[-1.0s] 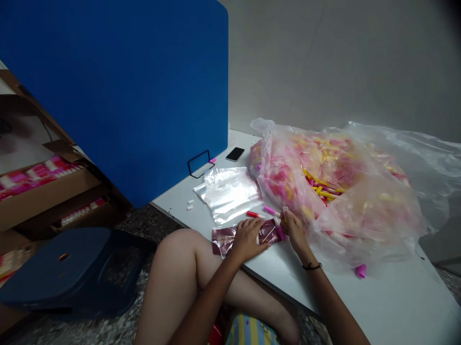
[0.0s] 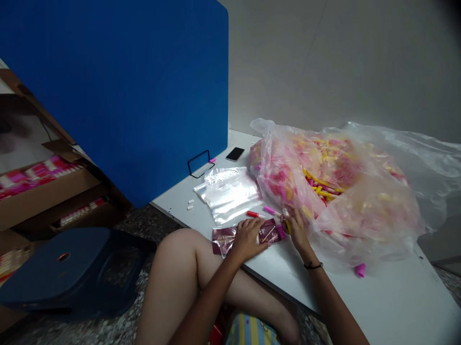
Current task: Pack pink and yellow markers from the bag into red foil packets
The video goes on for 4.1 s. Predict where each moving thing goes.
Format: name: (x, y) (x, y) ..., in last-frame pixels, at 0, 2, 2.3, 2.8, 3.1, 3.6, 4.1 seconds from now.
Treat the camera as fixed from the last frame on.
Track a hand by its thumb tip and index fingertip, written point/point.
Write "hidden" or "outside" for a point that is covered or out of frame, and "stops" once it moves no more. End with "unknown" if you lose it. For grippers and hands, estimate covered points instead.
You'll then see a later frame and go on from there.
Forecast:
yellow-capped marker: (287, 222) hidden (288, 219) (293, 212) (294, 211) (291, 210) (292, 214)
left hand: (270, 246)/(267, 221) (270, 246)/(267, 221) (270, 246)/(267, 221) (270, 246)/(267, 221) (270, 246)/(267, 220) (271, 247)/(267, 220) (254, 222)/(256, 213)

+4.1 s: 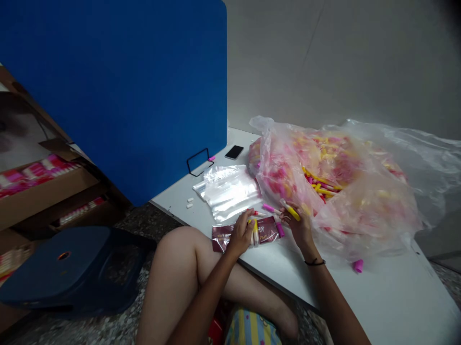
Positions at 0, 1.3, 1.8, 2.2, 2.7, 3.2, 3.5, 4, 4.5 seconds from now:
red foil packet: (246, 234) (246, 234) (245, 234) (244, 235) (242, 235) (238, 254) (245, 249) (236, 231) (239, 234)
yellow-capped marker: (290, 211) (276, 227) (265, 228) (261, 231) (259, 230) (259, 238) (260, 237) hidden hidden
pink-capped marker: (280, 228) (280, 228) (280, 228) (280, 228) (280, 228) (280, 228) (280, 228) (280, 228) (291, 208)
left hand: (253, 220)/(255, 211) (268, 249)/(266, 217) (268, 248)/(267, 217) (268, 247)/(266, 216) (260, 228)/(262, 215) (256, 221)/(256, 224) (255, 222)/(256, 221) (259, 228)/(256, 211) (263, 245)/(260, 214)
right hand: (295, 209)/(288, 204) (276, 216)/(273, 214) (272, 217)/(271, 221) (266, 221)/(268, 207) (264, 224)/(266, 209) (266, 221)/(267, 218) (284, 214)/(284, 212) (277, 223)/(275, 210) (289, 209)/(289, 211)

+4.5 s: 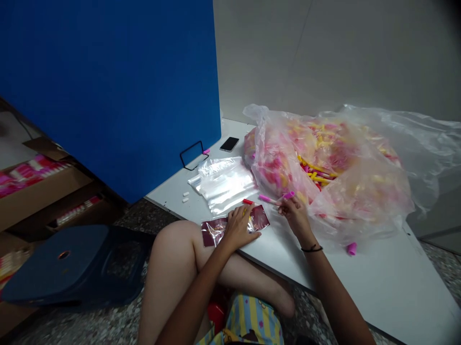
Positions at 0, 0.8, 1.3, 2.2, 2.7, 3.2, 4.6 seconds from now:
red foil packet: (236, 225) (236, 226) (235, 227) (234, 228) (235, 230) (235, 231) (236, 244)
pink-capped marker: (286, 197) (265, 215) (260, 215) hidden hidden hidden (259, 238)
red-capped marker: (288, 214) (288, 214) (288, 214) (282, 207) (280, 197) (266, 210) (264, 236)
left hand: (259, 234)/(255, 205) (259, 235)/(256, 207) (259, 235)/(257, 207) (260, 237)/(255, 207) (262, 234)/(259, 207) (262, 234)/(258, 207) (249, 222)/(251, 216)
right hand: (284, 199)/(284, 200) (265, 209)/(264, 204) (261, 212)/(259, 212) (285, 211)/(279, 208) (282, 200)/(277, 198) (265, 210)/(267, 202) (262, 214)/(259, 212)

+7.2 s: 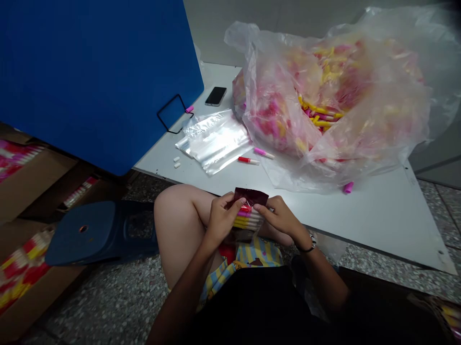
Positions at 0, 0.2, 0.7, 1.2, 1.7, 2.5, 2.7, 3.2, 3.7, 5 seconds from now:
red foil packet: (249, 214) (248, 213) (248, 211) (248, 209) (250, 206) (249, 206) (250, 206) (254, 221) (252, 209) (254, 220)
yellow-capped marker: (248, 217) (248, 220) (247, 221) (248, 220) (249, 217) (246, 221) (249, 217) (260, 231) (255, 224) (268, 235)
pink-capped marker: (249, 213) (248, 215) (248, 216) (248, 215) (249, 213) (247, 216) (250, 212) (258, 226) (255, 220) (264, 231)
red-capped marker: (249, 209) (249, 210) (250, 210) (250, 210) (250, 208) (248, 211) (251, 207) (255, 220) (255, 215) (260, 226)
left hand: (246, 199)/(242, 208) (245, 198)/(244, 206) (246, 198)/(245, 206) (248, 198)/(244, 205) (249, 199)/(248, 201) (250, 200)/(248, 203) (249, 200)/(248, 205) (253, 213)/(253, 211) (251, 213)/(254, 216) (258, 226)/(260, 221)

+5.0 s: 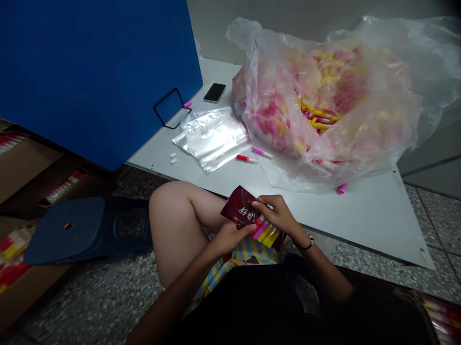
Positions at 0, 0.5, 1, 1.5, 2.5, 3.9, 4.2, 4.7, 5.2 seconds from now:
red foil packet: (252, 218) (252, 194) (257, 200) (257, 219) (272, 193) (259, 191) (251, 193) (241, 197) (242, 189)
yellow-capped marker: (266, 233) (244, 212) (247, 216) (251, 239) (260, 208) (246, 197) (242, 197) (235, 194) (230, 191)
pink-capped marker: (262, 229) (246, 206) (248, 212) (254, 232) (264, 200) (252, 195) (246, 195) hidden hidden
red-capped marker: (259, 224) (248, 201) (250, 208) (256, 226) (268, 194) (256, 192) (249, 192) hidden hidden
red-capped marker: (247, 159) (247, 159) (247, 159) (247, 159) (247, 159) (247, 159) (247, 159) (251, 149) (283, 157)
left hand: (256, 224)/(257, 219) (240, 196)/(241, 204) (245, 203)/(245, 202) (255, 209)/(251, 218) (229, 243)/(225, 220) (246, 211)/(239, 191) (239, 216)/(245, 193) (258, 212)/(252, 183) (270, 197)/(262, 169)
right hand: (253, 202)/(261, 215) (255, 194)/(252, 205) (254, 203)/(255, 213) (260, 213)/(256, 218) (280, 191)/(275, 202) (267, 197)/(272, 190) (281, 174)/(281, 170) (249, 155)/(245, 144) (281, 158)/(281, 155)

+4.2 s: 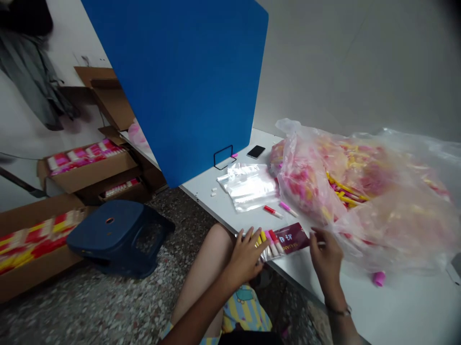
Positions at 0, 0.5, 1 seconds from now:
red foil packet: (277, 243) (267, 244) (268, 237)
yellow-capped marker: (267, 244) (261, 239) (256, 235)
red-capped marker: (272, 212) (283, 202) (312, 218)
left hand: (261, 265)/(272, 242) (281, 267)/(280, 234) (296, 255)/(291, 223)
right hand: (311, 234)/(311, 230) (281, 206)/(279, 196) (312, 218)/(311, 215)

